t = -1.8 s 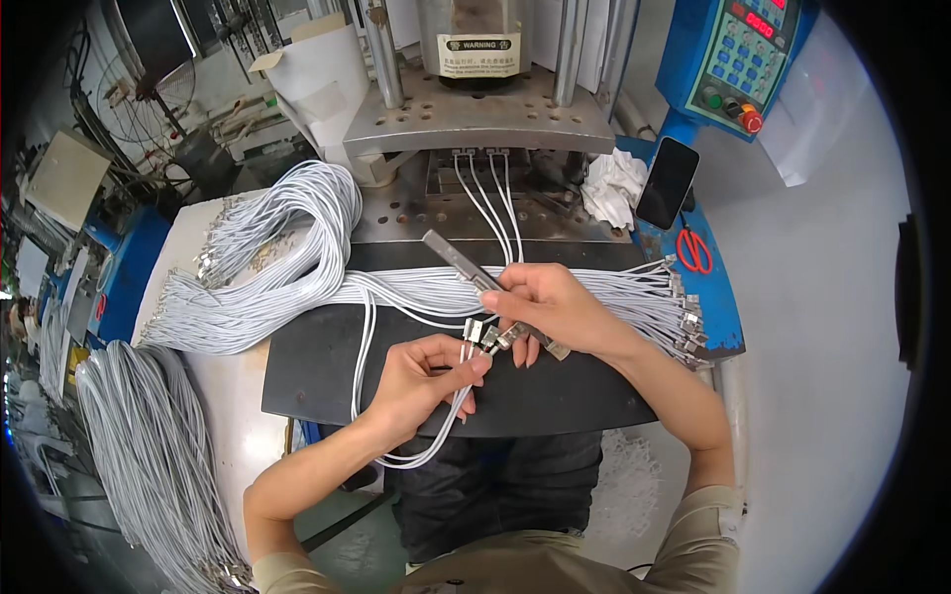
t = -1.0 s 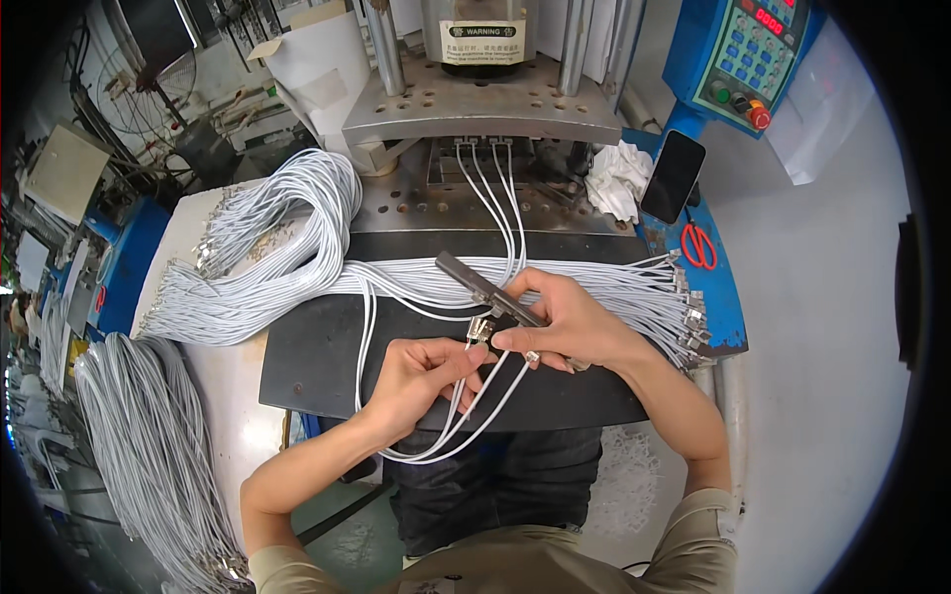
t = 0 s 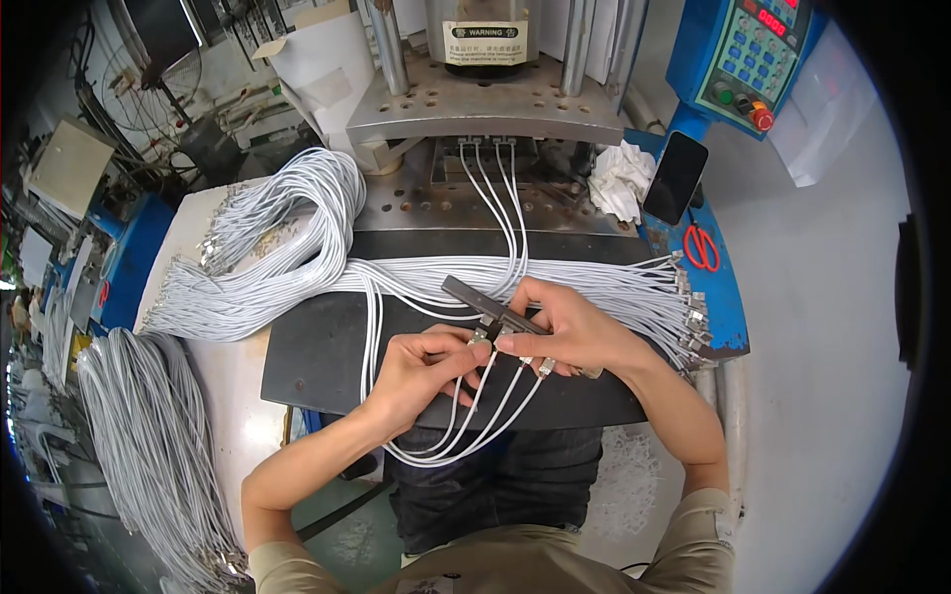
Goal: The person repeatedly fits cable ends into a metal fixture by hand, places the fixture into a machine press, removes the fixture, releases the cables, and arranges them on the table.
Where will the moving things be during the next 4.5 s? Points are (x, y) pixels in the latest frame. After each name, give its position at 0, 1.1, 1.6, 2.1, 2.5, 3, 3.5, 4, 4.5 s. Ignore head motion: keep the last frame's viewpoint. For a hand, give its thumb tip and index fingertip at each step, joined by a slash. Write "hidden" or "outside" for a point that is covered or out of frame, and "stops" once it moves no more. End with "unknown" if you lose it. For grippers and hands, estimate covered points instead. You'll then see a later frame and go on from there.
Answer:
metal bar fixture: (514, 319) (569, 249) (569, 249) (572, 248) (574, 248) hidden hidden hidden hidden
metal bar fixture: (489, 140) hidden (476, 157) (450, 216) stops
set of four white cables: (443, 457) (509, 397) (509, 397) (509, 397) (520, 396) (485, 323) (482, 308) stops
set of four white cables: (513, 275) (484, 265) (444, 299) (246, 236) hidden hidden hidden hidden hidden
left hand: (480, 349)/(487, 359) (493, 231)/(501, 247) (462, 263)/(470, 281) (238, 203)/(257, 220) (551, 292)/(535, 292) (533, 234)/(517, 224) (522, 200)/(486, 145) (490, 449)/(505, 394) (368, 414)/(395, 456)
right hand: (500, 349)/(521, 332) (536, 139)/(540, 118) (516, 147)/(524, 154) (486, 214)/(518, 199) (595, 258)/(609, 255) (536, 132)/(539, 115) (524, 177)/(510, 142) (554, 329)/(526, 279) (601, 407)/(559, 378)

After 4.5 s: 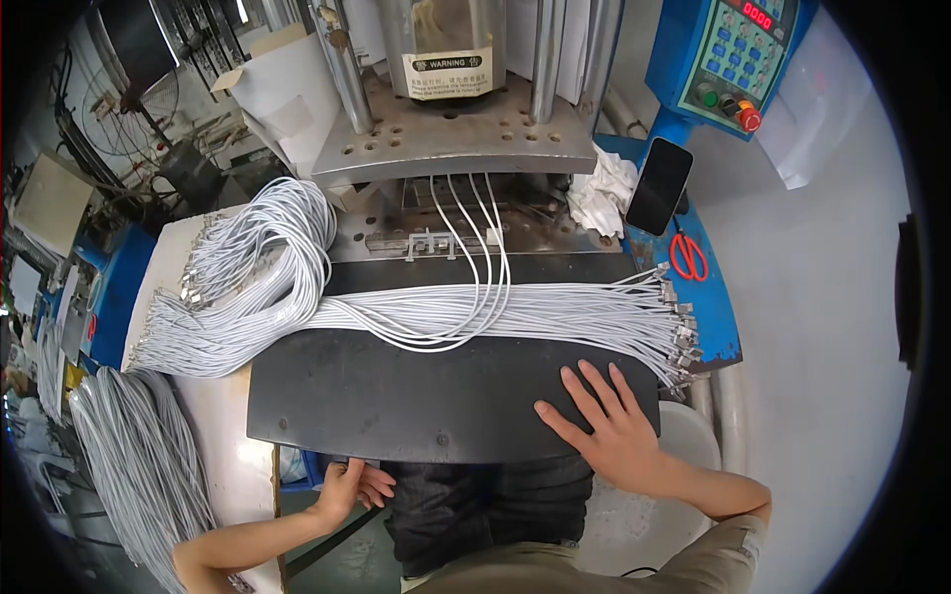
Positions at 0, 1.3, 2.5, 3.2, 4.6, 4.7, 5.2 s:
set of four white cables: hidden hidden hidden (391, 281) (406, 293) (424, 299) (483, 293)
left hand: (355, 445)/(386, 484) outside (389, 288)/(379, 279) (376, 302)/(366, 285) (394, 303)/(393, 282) (379, 307)/(377, 291) (382, 309)/(377, 295)
right hand: (589, 429)/(543, 406) (589, 442)/(548, 404) (529, 334)/(535, 324) (410, 294)/(420, 280) (448, 297)/(441, 283) (478, 305)/(469, 288) (627, 296)/(624, 282)

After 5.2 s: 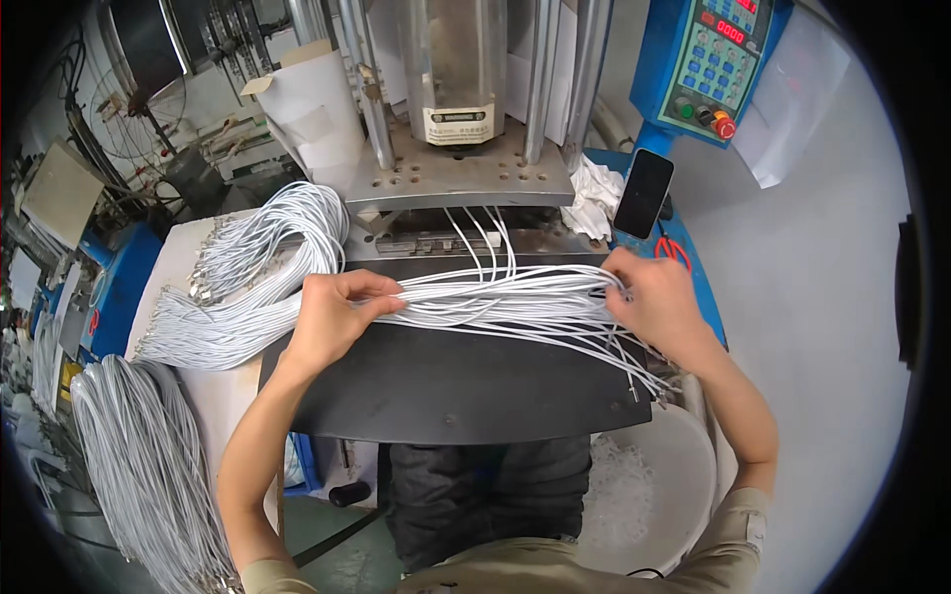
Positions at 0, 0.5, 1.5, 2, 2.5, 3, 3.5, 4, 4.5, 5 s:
metal bar fixture: (438, 242) (438, 242) (438, 242) (461, 253) (498, 291) (474, 317) (478, 322) (487, 345) (488, 349) (531, 261)
set of four white cables: (483, 284) (436, 253) (425, 473) (407, 471) (407, 470) (408, 471) (418, 473) (431, 476) (435, 478) (491, 414)
left hand: (390, 299)/(386, 287) (293, 262)/(294, 254) (499, 371)/(499, 378) (462, 356)/(459, 360) (470, 364)/(464, 368) (466, 371)/(468, 370) (468, 368)/(476, 382) (466, 366)/(482, 381) (471, 371)/(485, 376) (490, 248)/(493, 249)
right hand: (613, 287)/(610, 274) (556, 297)/(560, 290) (542, 315)/(525, 291) (522, 272)/(527, 246) (499, 301)/(497, 313) (481, 319)/(473, 340) (482, 362)/(489, 334) (481, 374)/(503, 353) (486, 378)/(507, 358) (560, 267)/(564, 256)

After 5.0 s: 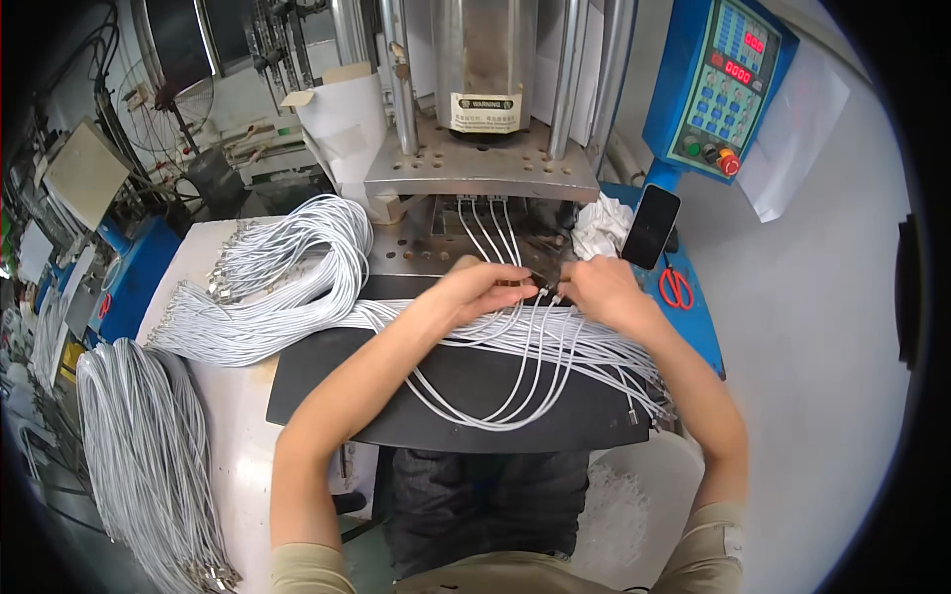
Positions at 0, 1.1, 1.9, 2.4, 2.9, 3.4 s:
metal bar fixture: (484, 196) (457, 256) (434, 249) stops
set of four white cables: (504, 258) (404, 374) hidden hidden hidden hidden
set of four white cables: (501, 425) (493, 429) (501, 429) (489, 344) (489, 346) (466, 346)
left hand: (508, 272)/(511, 273) (408, 354)/(419, 373) (580, 365)/(564, 346) (526, 262)/(508, 260) (531, 292)/(512, 262) (389, 466)/(394, 476)
right hand: (572, 293)/(576, 283) (470, 248)/(503, 246) (581, 299)/(598, 302) (526, 183)/(526, 164) (525, 230)/(504, 201) (572, 447)/(550, 403)

